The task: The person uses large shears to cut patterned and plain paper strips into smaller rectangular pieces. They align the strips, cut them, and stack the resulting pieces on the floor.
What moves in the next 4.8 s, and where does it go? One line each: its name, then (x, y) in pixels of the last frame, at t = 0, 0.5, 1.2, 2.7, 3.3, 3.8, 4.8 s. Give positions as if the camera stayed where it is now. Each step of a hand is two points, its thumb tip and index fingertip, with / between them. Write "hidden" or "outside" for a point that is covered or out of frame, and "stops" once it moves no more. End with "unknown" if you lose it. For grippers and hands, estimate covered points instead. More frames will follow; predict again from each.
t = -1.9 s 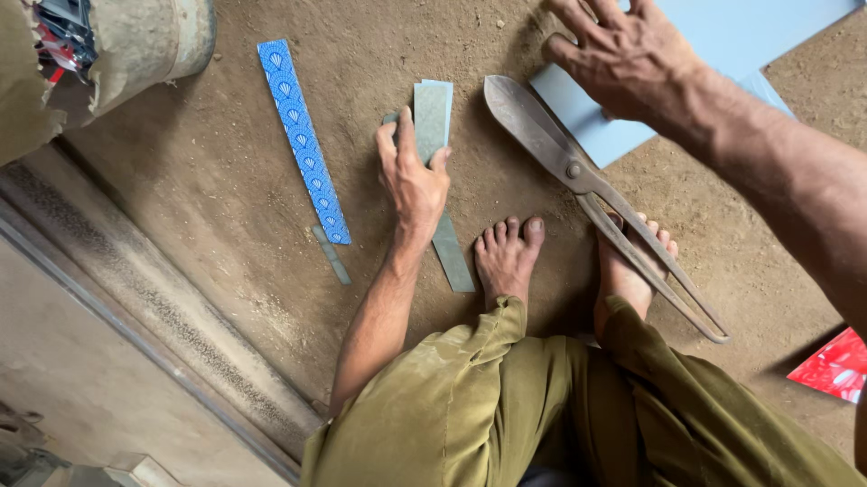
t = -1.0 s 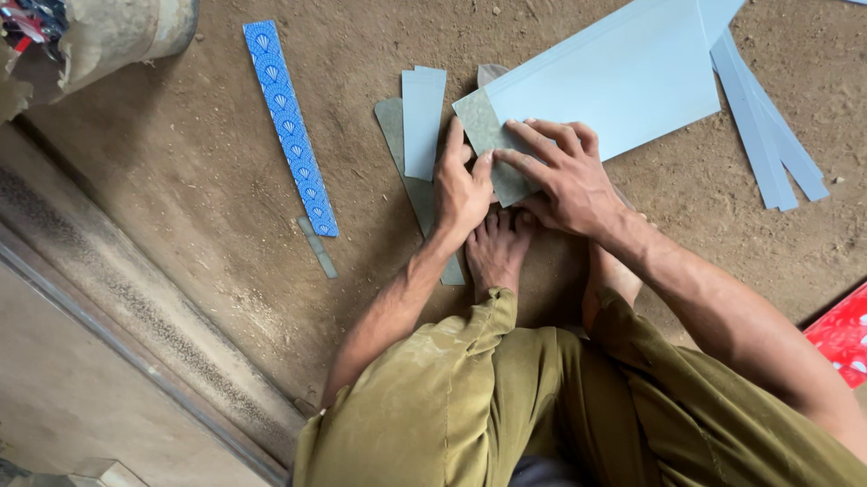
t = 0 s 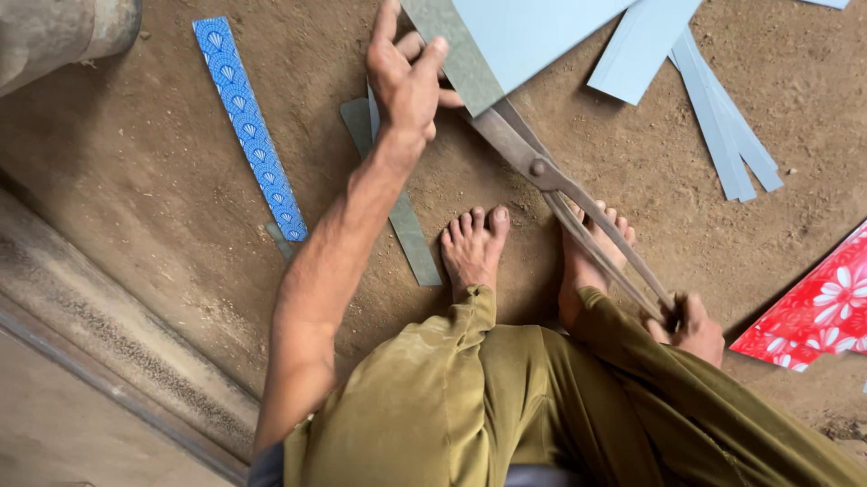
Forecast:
large metal shears: (539, 168) (557, 178) (548, 178) (471, 94) (471, 94) (471, 94) (561, 161)
large light blue sheet: (542, 24) (571, 27) (545, 33) (697, 59) (546, 127) (548, 131) (526, 20)
short grey-green template strip: (457, 54) (469, 62) (465, 67) (398, 145) (472, 184) (467, 171) (446, 55)
left hand: (436, 42)/outside (458, 65)/(412, 11) (458, 72)/(416, 28) (397, 144)/(387, 130) (456, 178)/(428, 141) (462, 177)/(427, 132) (415, 39)/(379, 11)
right hand: (649, 318)/(668, 302) (634, 327)/(644, 315) (625, 325)/(628, 317) (765, 42)/(795, 14) (515, 246)/(492, 181) (491, 235)/(473, 204) (593, 231)/(608, 227)

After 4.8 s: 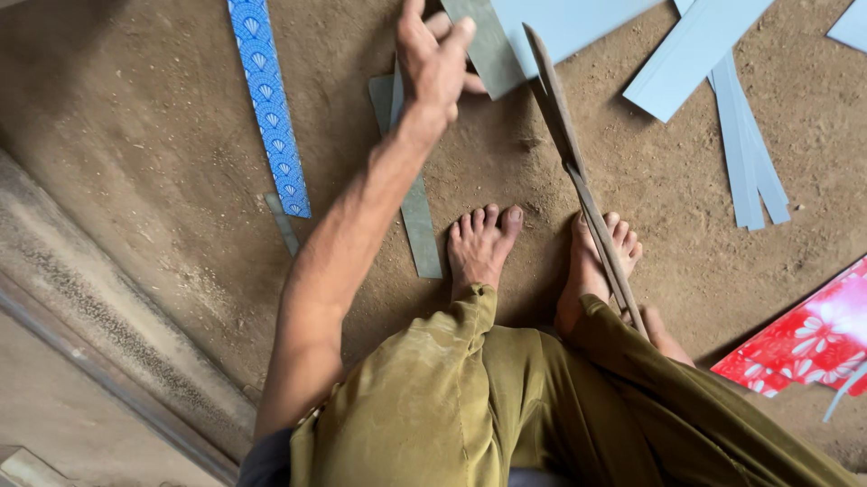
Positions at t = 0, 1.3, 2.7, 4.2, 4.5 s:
large metal shears: (573, 169) (561, 177) (517, 91) (570, 162) (567, 157)
large light blue sheet: (576, 20) (617, 82) (560, 158) outside (593, 19)
short grey-green template strip: (488, 43) (524, 114) (494, 176) (456, 2) (498, 42)
left hand: (460, 22)/outside (516, 117)/(481, 66) (488, 176)/(468, 127) outside (480, 22)/outside
right hand: (596, 243)/(611, 240) (609, 318)/(618, 319) (589, 183)/(624, 140) (626, 323)/(650, 311) (616, 311)/(639, 298)

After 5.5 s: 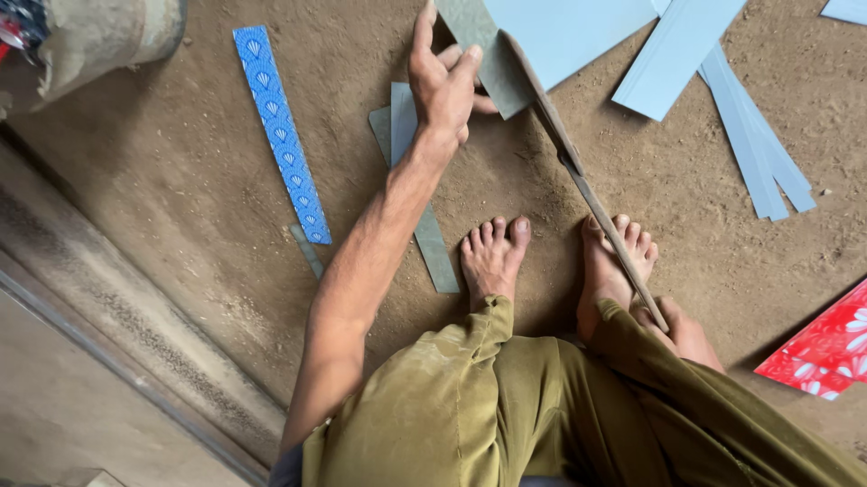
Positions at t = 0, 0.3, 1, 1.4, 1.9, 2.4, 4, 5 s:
large metal shears: (570, 162) (573, 169) (555, 161) (555, 161) (555, 161) (555, 161) (571, 162) (581, 215)
large light blue sheet: (569, 30) (594, 76) (585, 68) (595, 73) (574, 148) (545, 157) (442, 23) (611, 125)
short grey-green template strip: (488, 57) (520, 115) (412, 147) (410, 143) (422, 165) (506, 180) (416, 38) (491, 168)
left hand: (478, 57)/(429, 2) (510, 116)/(471, 68) (413, 149)/(390, 107) (421, 164)/(387, 130) (427, 161)/(422, 149) (496, 183)/(468, 143) (354, 5)/(366, 3) (485, 175)/(472, 133)
right hand: (642, 320)/(646, 312) (644, 325)/(651, 307) (656, 241)/(684, 221) (610, 53)/outside (622, 123)/(618, 108) (535, 250)/(537, 162) (649, 329)/(650, 303) (635, 181)/(656, 157)

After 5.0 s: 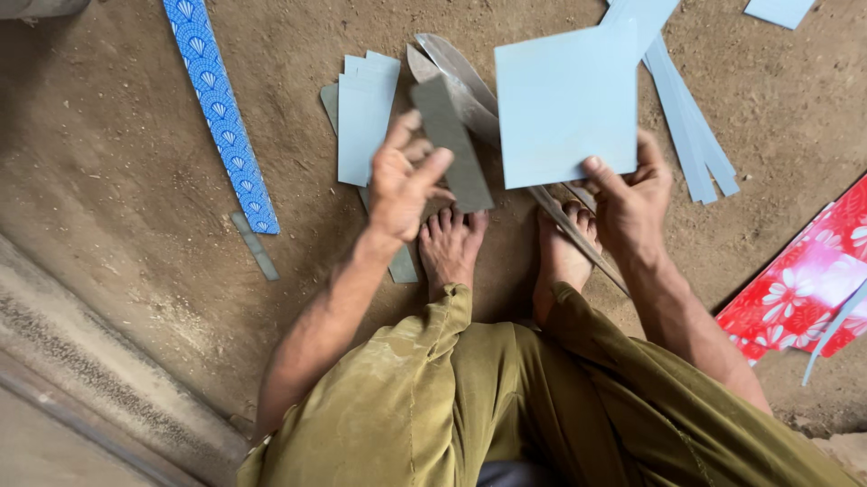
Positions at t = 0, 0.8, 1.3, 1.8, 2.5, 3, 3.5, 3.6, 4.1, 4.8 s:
large metal shears: (539, 193) (539, 193) (513, 133) (522, 137) (512, 141) (514, 149) (493, 142) stops
large light blue sheet: (566, 106) (501, 123) (444, 16) outside (485, 14) (505, 60) (502, 58) (502, 58) (540, 63) (478, 140)
short grey-green template strip: (452, 143) (459, 153) (392, 41) (407, 10) (422, 43) (452, 94) (356, 130) (361, 120) (371, 135) (454, 158)
left hand: (447, 150)/(433, 108) (455, 162)/(418, 122) (362, 14)/outside outside (410, 39)/outside (449, 104)/(402, 57) (357, 140)/(328, 88) (369, 147)/(328, 102) (372, 147)/(365, 135) (445, 167)/(411, 125)
right hand: (589, 159)/(608, 137) (483, 215)/(472, 179) (605, 273)/(634, 242) (599, 303)/(603, 287) (589, 295)/(598, 294) (598, 300)/(601, 290) (590, 233)/(606, 222) (559, 166)/(585, 130) (563, 62)/(564, 68) (481, 218)/(474, 163)

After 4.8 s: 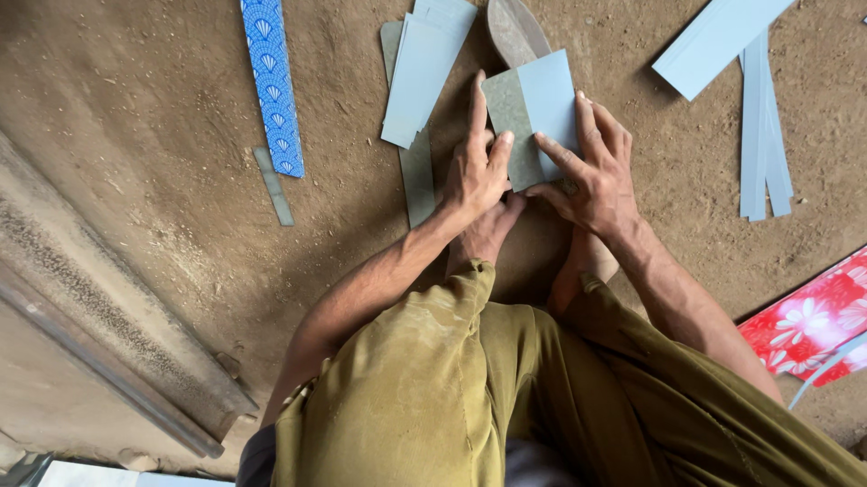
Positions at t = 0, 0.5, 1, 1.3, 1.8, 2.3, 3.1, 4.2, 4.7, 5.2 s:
large metal shears: (519, 34) (567, 118) (581, 120) (581, 123) (568, 126) (568, 133) (558, 125) stops
large light blue sheet: (545, 115) outside outside outside (564, 1) (565, 26) (560, 12) (541, 133) (544, 131) outside
short grey-green template strip: (513, 130) (469, 10) outside (524, 13) (513, 12) (518, 55) (408, 77) (527, 147) (524, 141) outside
left hand: (502, 138)/(474, 85) outside outside outside outside (508, 63)/(468, 6) (413, 103)/(382, 62) (517, 158)/(493, 97) (511, 154)/(485, 103) (432, 7)/outside
right hand: (527, 198)/(536, 139) (620, 266)/(656, 243) (621, 301)/(622, 287) (620, 297)/(628, 281) (605, 283)/(610, 286) (606, 283)/(615, 287) (560, 62)/(598, 2) (542, 171)/(539, 148) (527, 213)/(544, 140) (618, 276)/(656, 250)

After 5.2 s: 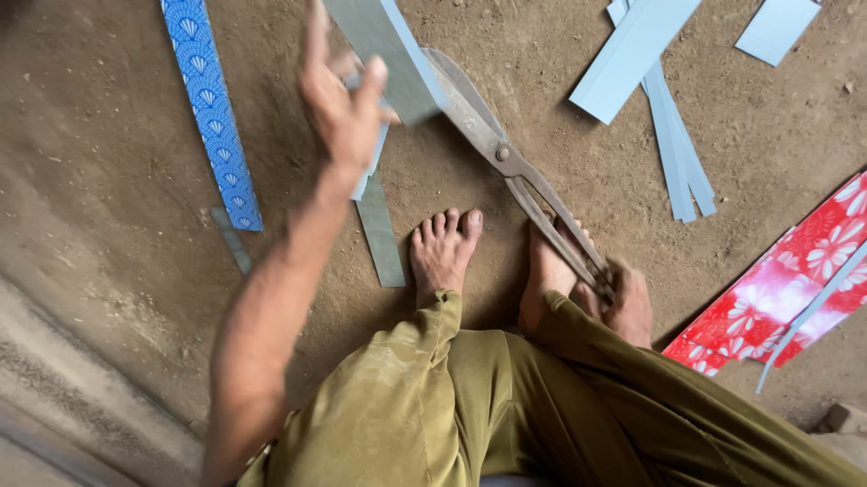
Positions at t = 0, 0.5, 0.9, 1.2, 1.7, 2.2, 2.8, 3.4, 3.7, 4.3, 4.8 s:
large metal shears: (504, 154) (525, 150) (525, 152) (518, 153) (513, 152) (506, 150) (499, 148) (494, 154) stops
large light blue sheet: (413, 51) (450, 25) hidden hidden hidden hidden hidden hidden hidden hidden hidden
short grey-green template strip: (383, 57) (424, 35) (445, 49) (442, 48) (456, 90) (382, 121) (368, 122) (378, 156) hidden hidden hidden
stack of light blue rectangular pieces: (371, 162) (371, 162) (371, 162) (371, 162) (371, 162) (371, 162) (344, 93) (368, 158) (473, 225) (500, 205) (491, 223)
left hand: (374, 66)/(316, 11) outside (416, 29)/(381, 1) (416, 29)/outside (448, 102)/(407, 48) (373, 129)/(356, 87) (384, 147)/(335, 111) (402, 167)/(365, 125) (486, 224)/(470, 183) (494, 241)/(478, 173) (493, 253)/(490, 190)
right hand: (584, 286)/(613, 257) (583, 309)/(581, 301) (589, 313)/(591, 302) (579, 304)/(581, 301) (584, 308)/(576, 292) (568, 299)/(589, 306) (573, 297)/(589, 285) (573, 253)/(582, 222) (469, 232)/(447, 182) (488, 233)/(477, 194) (481, 239)/(487, 164)

